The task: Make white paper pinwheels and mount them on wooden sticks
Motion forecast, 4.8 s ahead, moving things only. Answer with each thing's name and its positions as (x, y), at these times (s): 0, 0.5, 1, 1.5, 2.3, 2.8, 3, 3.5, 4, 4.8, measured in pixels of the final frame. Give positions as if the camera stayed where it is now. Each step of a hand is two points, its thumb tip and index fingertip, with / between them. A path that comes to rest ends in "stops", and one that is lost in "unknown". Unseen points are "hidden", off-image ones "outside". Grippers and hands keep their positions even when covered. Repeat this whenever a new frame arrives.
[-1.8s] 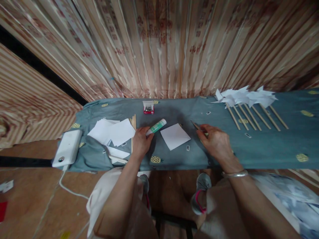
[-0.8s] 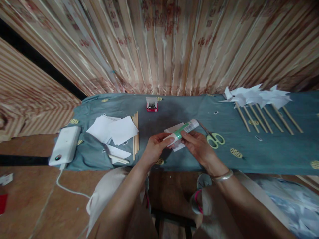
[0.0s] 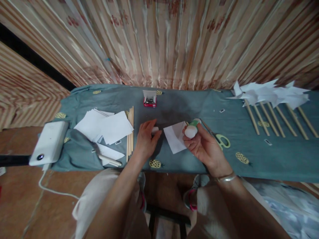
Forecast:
green and white glue stick: (193, 127) (193, 127) (192, 130) (193, 128) (198, 124) (193, 128) (190, 127) (188, 127) (187, 125) (186, 129)
left hand: (159, 131)/(158, 121) (169, 137)/(168, 121) (185, 141)/(180, 128) (181, 137)/(178, 128) (186, 162)/(184, 144) stops
right hand: (196, 123)/(189, 126) (192, 127)/(190, 127) (188, 128)/(187, 129) (188, 133)/(187, 129) (185, 135)/(190, 133) (182, 137)/(187, 133) (181, 137)/(186, 134) (179, 136)/(183, 134) (178, 135)/(183, 132) (178, 139)/(182, 135)

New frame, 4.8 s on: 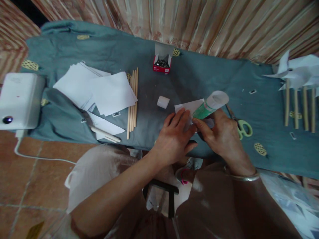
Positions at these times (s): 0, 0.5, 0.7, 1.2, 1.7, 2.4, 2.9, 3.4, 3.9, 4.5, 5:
green and white glue stick: (208, 107) (212, 107) (213, 104) (209, 104) (212, 107) (211, 103) (211, 107) (259, 106) (247, 108) (222, 113) (219, 115)
white glue stick cap: (163, 102) (163, 102) (163, 102) (163, 102) (163, 102) (163, 102) (163, 102) (169, 105) (174, 107) (193, 117) (192, 118)
left hand: (195, 144)/(196, 127) (195, 144)/(198, 126) (196, 144)/(197, 126) (195, 144)/(197, 127) (195, 144)/(197, 126) (195, 144)/(197, 127) (195, 144)/(197, 126) (182, 121)/(192, 103) (173, 113)/(176, 103) (190, 124)/(192, 110) (190, 125)/(195, 113)
right hand: (195, 119)/(199, 115) (197, 118)/(201, 114) (198, 117)/(202, 112) (194, 116)/(199, 112) (197, 120)/(201, 116) (197, 115)/(201, 112) (200, 117)/(205, 115) (253, 104)/(242, 110) (249, 107)/(238, 112) (234, 114)/(229, 114) (229, 117)/(221, 115)

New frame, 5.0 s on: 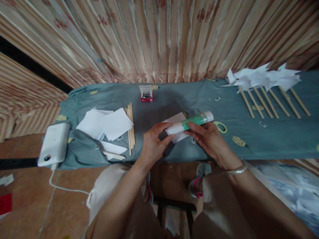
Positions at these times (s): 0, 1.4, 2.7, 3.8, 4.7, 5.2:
green and white glue stick: (191, 123) (150, 119) stops
white glue stick cap: (170, 129) (140, 126) stops
white paper square with diagonal slits: (177, 127) (178, 127) (181, 136) stops
left hand: (173, 135)/(173, 125) (169, 136)/(171, 133) (180, 149)/(185, 143) (180, 145)/(185, 142) (180, 146)/(183, 143) (174, 142)/(178, 139)
right hand: (189, 124)/(189, 123) (189, 137)/(183, 132) (187, 144)/(186, 145) (188, 141)/(184, 141) (194, 140)/(186, 131) (197, 140)/(190, 133)

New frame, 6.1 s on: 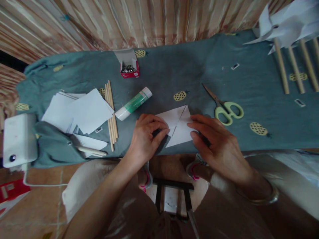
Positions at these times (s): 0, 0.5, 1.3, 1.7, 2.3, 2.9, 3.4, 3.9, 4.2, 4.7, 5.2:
white paper square with diagonal slits: (176, 126) (176, 126) (175, 126) (173, 125) (176, 126) (176, 125) (180, 130) (182, 131) (181, 131) stops
left hand: (168, 129)/(168, 131) (170, 128)/(168, 131) (170, 128)/(169, 130) (171, 132)/(172, 130) (173, 134)/(173, 129) (185, 143)/(183, 141) (179, 149)/(178, 147) (179, 151)/(181, 146) (180, 153)/(186, 146) (180, 150)/(184, 144) (180, 150)/(184, 143)
right hand: (194, 134)/(186, 127) (193, 134)/(186, 127) (183, 137)/(169, 129) (183, 135)/(171, 129) (195, 129)/(185, 115) (197, 132)/(187, 121) (198, 148)/(190, 142) (190, 140)/(188, 142) (188, 136)/(185, 140) (185, 136)/(185, 137) (185, 136)/(184, 137)

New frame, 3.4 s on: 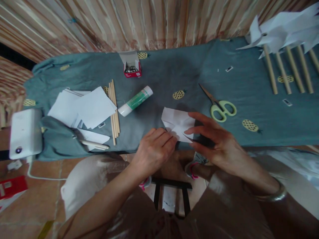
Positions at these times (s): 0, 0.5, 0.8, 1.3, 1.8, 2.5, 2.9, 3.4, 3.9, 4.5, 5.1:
left hand: (177, 143)/(176, 141) (176, 145)/(179, 140) (177, 146)/(184, 140) (177, 144)/(182, 138) (177, 144)/(182, 138) (177, 142)/(182, 138) (177, 142)/(181, 139) (176, 142)/(181, 139) (177, 142)/(179, 139) (176, 142)/(179, 139) (166, 132)/(171, 130)
right hand: (194, 141)/(187, 136) (187, 134)/(185, 136) (185, 131)/(182, 135) (183, 131)/(182, 132) (182, 131)/(182, 132) (182, 131)/(181, 133) (183, 131)/(181, 133) (187, 133)/(176, 132) (183, 136)/(169, 132) (191, 128)/(180, 121) (194, 121)/(190, 116)

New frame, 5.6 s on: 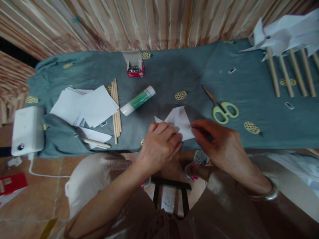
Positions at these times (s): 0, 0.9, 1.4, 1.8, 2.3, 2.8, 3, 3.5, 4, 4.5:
left hand: (183, 143)/(182, 138) (179, 147)/(179, 145) (180, 146)/(182, 140) (180, 148)/(182, 142) (179, 145)/(181, 142) (179, 145)/(183, 143) (179, 145)/(184, 145) (180, 146)/(185, 143) stops
right hand: (195, 131)/(188, 128) (189, 137)/(185, 138) (187, 136)/(185, 138) (184, 133)/(183, 136) (185, 133)/(183, 135) (186, 133)/(183, 134) (186, 134)/(183, 132) (186, 134)/(184, 138) stops

